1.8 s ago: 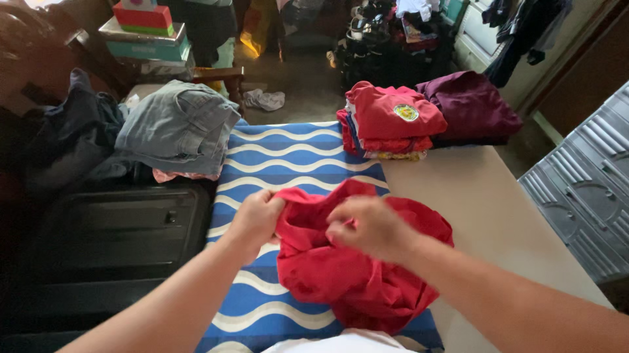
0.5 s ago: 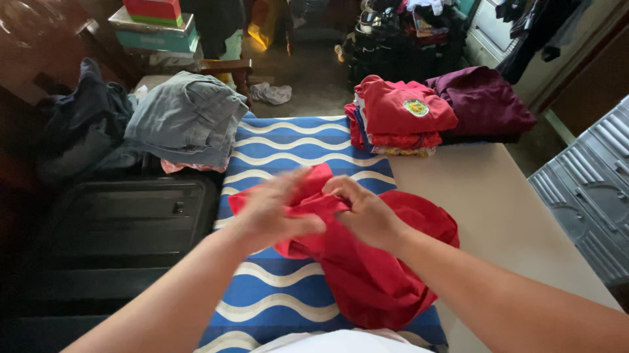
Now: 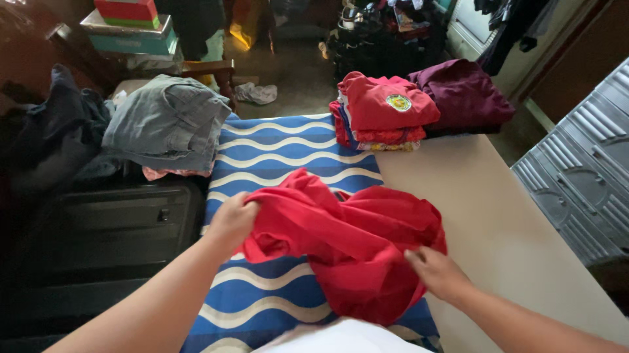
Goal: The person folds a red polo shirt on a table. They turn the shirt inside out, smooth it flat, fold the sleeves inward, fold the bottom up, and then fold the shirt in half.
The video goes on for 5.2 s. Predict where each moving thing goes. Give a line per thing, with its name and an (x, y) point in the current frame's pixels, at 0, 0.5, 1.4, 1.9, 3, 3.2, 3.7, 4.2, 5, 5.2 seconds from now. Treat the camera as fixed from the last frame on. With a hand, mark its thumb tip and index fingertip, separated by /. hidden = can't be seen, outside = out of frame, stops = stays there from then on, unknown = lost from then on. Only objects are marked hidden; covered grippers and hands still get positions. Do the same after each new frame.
red polo shirt: (352, 240) (345, 241) (355, 231) (356, 231) (371, 224) (368, 230) (368, 234) (365, 238) (361, 232) (353, 232)
left hand: (254, 204)/(260, 206) (242, 205)/(253, 207) (266, 237)/(263, 230) (296, 230)/(299, 235) (342, 248)/(347, 242) (324, 298)/(310, 282) (279, 283)/(275, 263) (270, 250)/(244, 244) (252, 245)/(253, 245) (316, 262)/(304, 227)
right hand: (405, 251)/(415, 262) (421, 273)/(422, 273) (447, 254)/(455, 271) (473, 216)/(468, 214) (345, 255)/(335, 216) (351, 263)/(349, 248) (373, 287)/(372, 278) (346, 234)/(353, 213) (348, 191)/(342, 192) (348, 185)/(343, 182)

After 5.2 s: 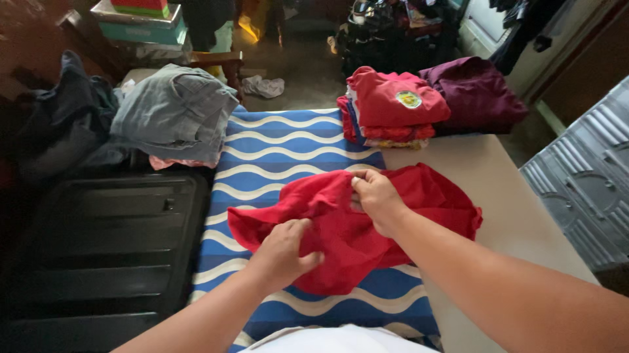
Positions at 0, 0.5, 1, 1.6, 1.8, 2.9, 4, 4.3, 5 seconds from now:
red polo shirt: (358, 226) (364, 216) (365, 218) (378, 215) (376, 215) (373, 218) (370, 214) stops
left hand: (320, 254)/(309, 219) (300, 204)/(306, 214) (306, 258)/(305, 243) (318, 218)/(328, 216) (326, 223)/(334, 221) (301, 216)/(298, 215) (311, 215)/(318, 220) (320, 227)/(326, 232) (299, 215)/(302, 219)
right hand: (354, 178)/(349, 175) (347, 247)/(346, 228) (353, 197)/(351, 197) (343, 246)/(333, 244) (341, 241)/(333, 227) (349, 241)/(349, 241) (340, 227)/(334, 205) (334, 227)/(332, 214) (344, 223)/(344, 226)

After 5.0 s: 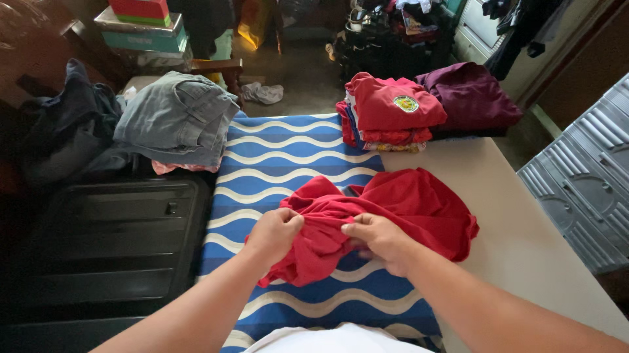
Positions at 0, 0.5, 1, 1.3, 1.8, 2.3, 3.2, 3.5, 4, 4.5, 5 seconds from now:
red polo shirt: (368, 216) (364, 218) (364, 219) (365, 218) (365, 219) (362, 222) (360, 224) (361, 222) (363, 223) (360, 232) (361, 229)
left hand: (300, 217)/(303, 221) (350, 263)/(341, 239) (311, 213)/(316, 223) (316, 215)/(318, 230) (323, 226)/(310, 235) (346, 246)/(343, 240) (340, 237)/(340, 237) (339, 217)/(334, 218) (321, 235)/(319, 208) (305, 221)/(302, 203) (317, 225)/(312, 235)
right hand: (344, 225)/(344, 228) (344, 199)/(339, 213) (336, 228)/(329, 216) (330, 231)/(327, 231) (329, 225)/(323, 228) (350, 201)/(348, 209) (353, 195)/(342, 205) (352, 188)/(343, 200) (358, 239)/(363, 229) (370, 237)/(364, 213) (350, 269)/(343, 262)

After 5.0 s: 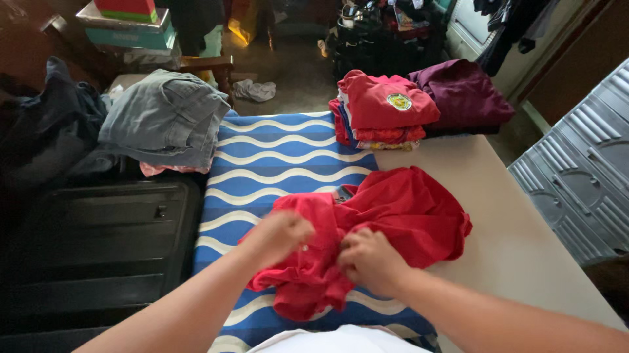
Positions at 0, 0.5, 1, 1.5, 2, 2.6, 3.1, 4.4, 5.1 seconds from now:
red polo shirt: (358, 231) (354, 241) (356, 243) (360, 242) (362, 245) (359, 242) (359, 244) stops
left hand: (314, 228)/(308, 238) (305, 251)/(306, 250) (307, 275)/(304, 278) (311, 240)/(309, 228) (302, 234)/(299, 228) (293, 220)/(293, 231) (300, 215)/(299, 212) (295, 207)/(296, 206) (303, 205)/(290, 203)
right hand: (347, 272)/(340, 265) (356, 228)/(346, 224) (328, 235)/(326, 225) (334, 243)/(338, 240) (321, 208)/(320, 211) (322, 217)/(321, 215) (322, 218)/(320, 213) (335, 238)/(332, 232) (314, 228)/(312, 203)

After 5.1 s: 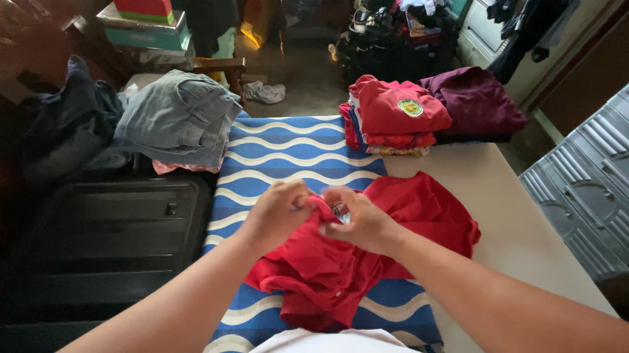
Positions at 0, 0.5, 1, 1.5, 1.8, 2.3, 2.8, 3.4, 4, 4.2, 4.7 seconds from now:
red polo shirt: (362, 247) (364, 244) (360, 247) (365, 248) (366, 247) (357, 245) (359, 246) (361, 247) (354, 239) stops
left hand: (311, 207)/(298, 204) (307, 234)/(300, 217) (314, 226)/(313, 213) (313, 272)/(309, 260) (303, 247)/(299, 245) (293, 191)/(292, 200) (301, 193)/(295, 185) (279, 241)/(281, 236) (266, 193)/(263, 185) (292, 237)/(287, 229) (291, 255)/(292, 240)
right hand: (322, 229)/(319, 204) (348, 187)/(346, 184) (325, 210)/(335, 204) (347, 230)/(346, 242) (340, 241)/(342, 232) (345, 213)/(345, 223) (359, 213)/(358, 204) (404, 263)/(404, 236) (422, 278)/(419, 232) (410, 278)/(410, 231) (347, 305)/(335, 254)

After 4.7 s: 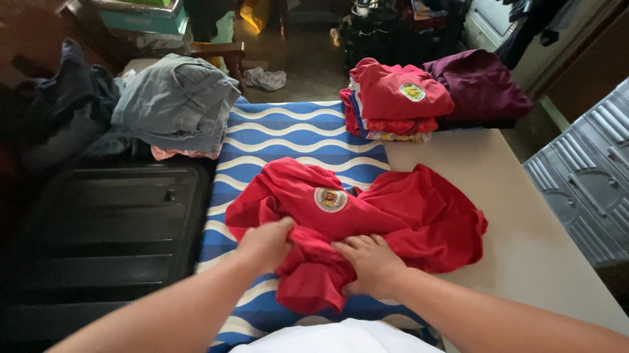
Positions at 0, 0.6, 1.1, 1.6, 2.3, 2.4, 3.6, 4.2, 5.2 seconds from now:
red polo shirt: (352, 227) (346, 224) (343, 226) (339, 227) (346, 230) (348, 230) (344, 231) (352, 233) (357, 248)
left hand: (290, 243)/(292, 229) (302, 277)/(304, 250) (313, 290)/(310, 289) (284, 261)/(276, 273) (308, 251)/(302, 248) (311, 250)/(308, 249) (250, 290)/(236, 298) (250, 252)/(253, 251) (296, 188)/(289, 162)
right hand: (346, 293)/(335, 242) (333, 252)/(336, 231) (332, 227)/(335, 227) (336, 215)/(340, 208) (366, 246)/(363, 234) (362, 248)/(357, 238) (445, 238)/(476, 227) (491, 249)/(496, 251) (414, 193)/(417, 174)

